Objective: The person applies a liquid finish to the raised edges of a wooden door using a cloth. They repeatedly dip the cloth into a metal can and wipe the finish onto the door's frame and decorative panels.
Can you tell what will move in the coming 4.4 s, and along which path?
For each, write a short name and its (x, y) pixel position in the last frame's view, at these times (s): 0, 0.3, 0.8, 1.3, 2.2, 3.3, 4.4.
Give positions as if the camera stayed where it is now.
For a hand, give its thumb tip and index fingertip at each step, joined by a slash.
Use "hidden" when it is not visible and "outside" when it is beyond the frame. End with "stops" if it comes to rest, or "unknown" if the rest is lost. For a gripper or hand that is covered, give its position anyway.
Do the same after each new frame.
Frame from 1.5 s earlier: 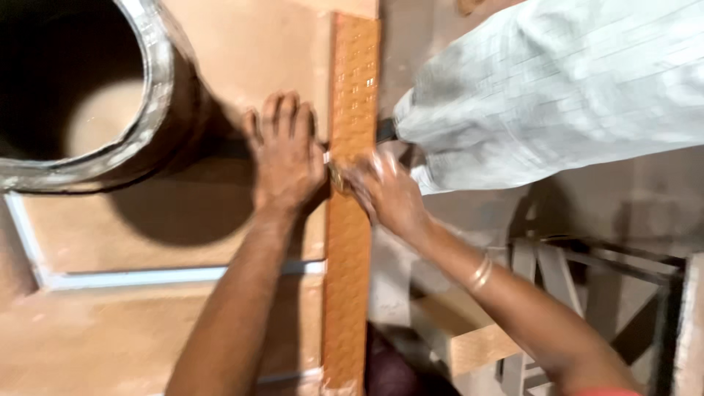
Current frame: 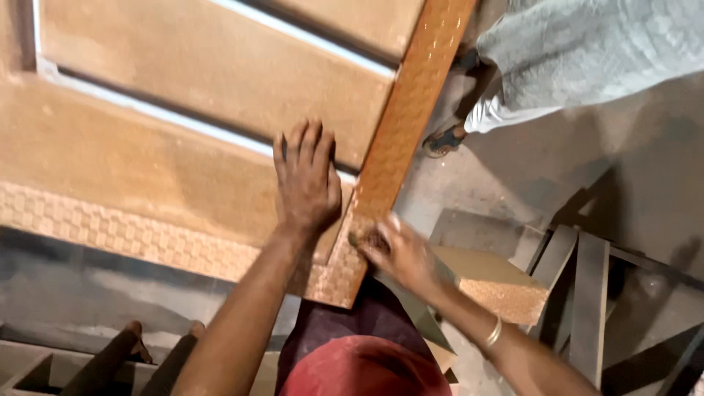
stained brown wadded cloth: (364, 238) (371, 190) (360, 223) (346, 261) (365, 206) (336, 276) (354, 255)
left hand: (329, 167)/(327, 132) (330, 173)/(329, 136) (330, 170)/(328, 134) (334, 170)/(333, 133) (342, 168)/(340, 139) stops
right hand: (364, 247)/(376, 231) (371, 187)/(382, 179) (357, 216)/(370, 204) (343, 258)/(355, 251) (376, 224)/(376, 200) (354, 298)/(332, 276) (379, 271)/(345, 258)

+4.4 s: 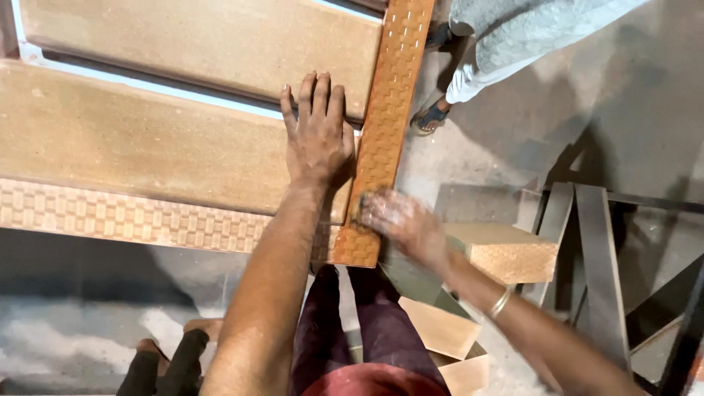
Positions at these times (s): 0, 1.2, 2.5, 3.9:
stained brown wadded cloth: (368, 209) (384, 88) outside outside
left hand: (343, 126)/(338, 87) (339, 117)/(336, 78) outside outside
right hand: (396, 221)/(360, 212) (397, 107)/(382, 77) outside (410, 21)/outside

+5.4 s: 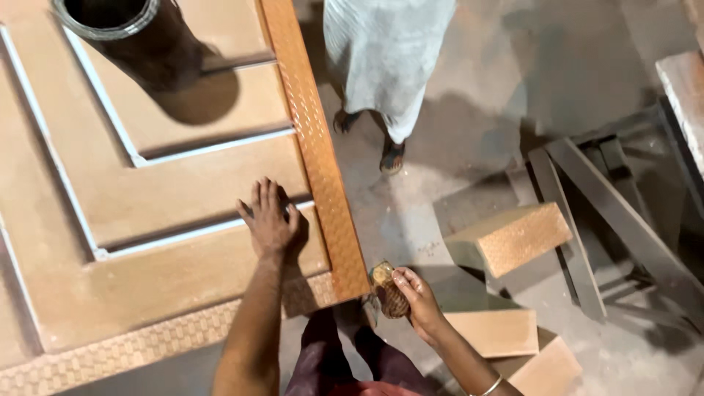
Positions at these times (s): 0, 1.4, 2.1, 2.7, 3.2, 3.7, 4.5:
stained brown wadded cloth: (389, 290) (231, 212) (140, 212) (138, 235) (136, 255) (110, 273) (195, 299)
dark metal can with wire handle: (134, 38) (167, 90) (186, 205) (199, 233) (193, 232) (196, 231) (145, 245)
left hand: (291, 207)/(271, 182) (143, 115)/(119, 97) (151, 223)/(133, 186) (148, 242)/(146, 199) (142, 239)/(137, 197) (139, 226)/(147, 212) (84, 267)/(68, 234)
right hand: (396, 275)/(389, 272) (235, 215)/(241, 191) (144, 220)/(150, 210) (184, 234)/(184, 219) (128, 249)/(138, 241) (114, 283)/(122, 274) (201, 292)/(207, 265)

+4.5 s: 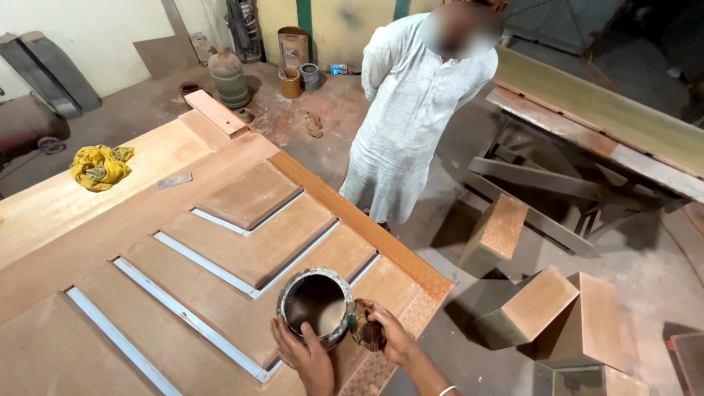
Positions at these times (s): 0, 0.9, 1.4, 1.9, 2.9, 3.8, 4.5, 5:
stained brown wadded cloth: (366, 327) (437, 379) (418, 349) (398, 367) (438, 306) (445, 305) (430, 329) outside
left hand: (305, 326)/(280, 316) (404, 333)/(401, 313) (404, 339)/(409, 315) (398, 334)/(410, 322) (406, 340)/(419, 325) (407, 338)/(417, 321) (408, 329)/(418, 317) outside/(348, 389)
right hand: (370, 315)/(358, 303) (445, 375)/(434, 364) (419, 355)/(419, 346) (394, 385)/(404, 363) (442, 305)/(449, 296) (450, 293)/(453, 296) (427, 328)/(436, 323) outside

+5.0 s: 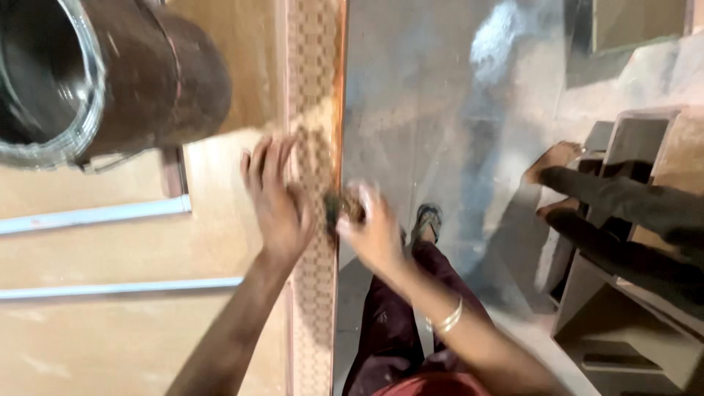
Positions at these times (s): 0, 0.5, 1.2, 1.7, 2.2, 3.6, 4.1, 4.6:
stained brown wadded cloth: (344, 209) (342, 265) (367, 194) (352, 204) (345, 369) (346, 297) (342, 384) outside
left hand: (293, 185)/(280, 140) (299, 292)/(295, 267) (297, 289)/(297, 256) (300, 291)/(298, 256) (299, 287)/(295, 257) (307, 285)/(307, 257) (312, 286)/(302, 256) unknown
right hand: (345, 217)/(353, 188) (342, 262)/(343, 247) (354, 186)/(363, 183) (341, 201)/(353, 197) (339, 363)/(340, 358) (351, 299)/(340, 281) unknown

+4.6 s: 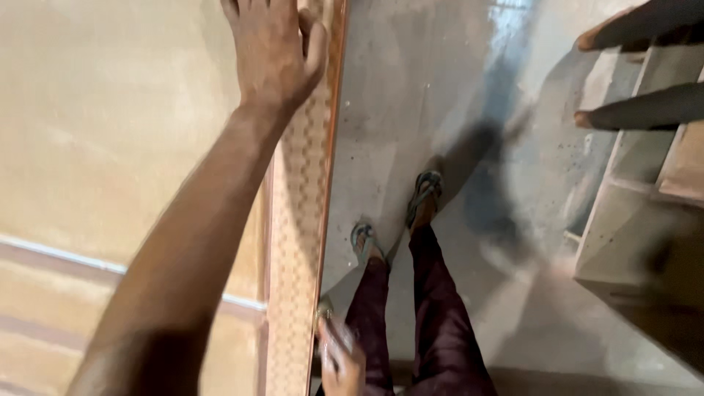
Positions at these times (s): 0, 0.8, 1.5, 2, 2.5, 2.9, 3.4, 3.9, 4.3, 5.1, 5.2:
stained brown wadded cloth: (327, 321) (322, 364) (324, 283) outside outside outside outside outside outside outside outside
right hand: (329, 329)/(326, 306) (321, 391)/(320, 363) (330, 289)/(336, 276) outside outside outside outside outside outside outside outside

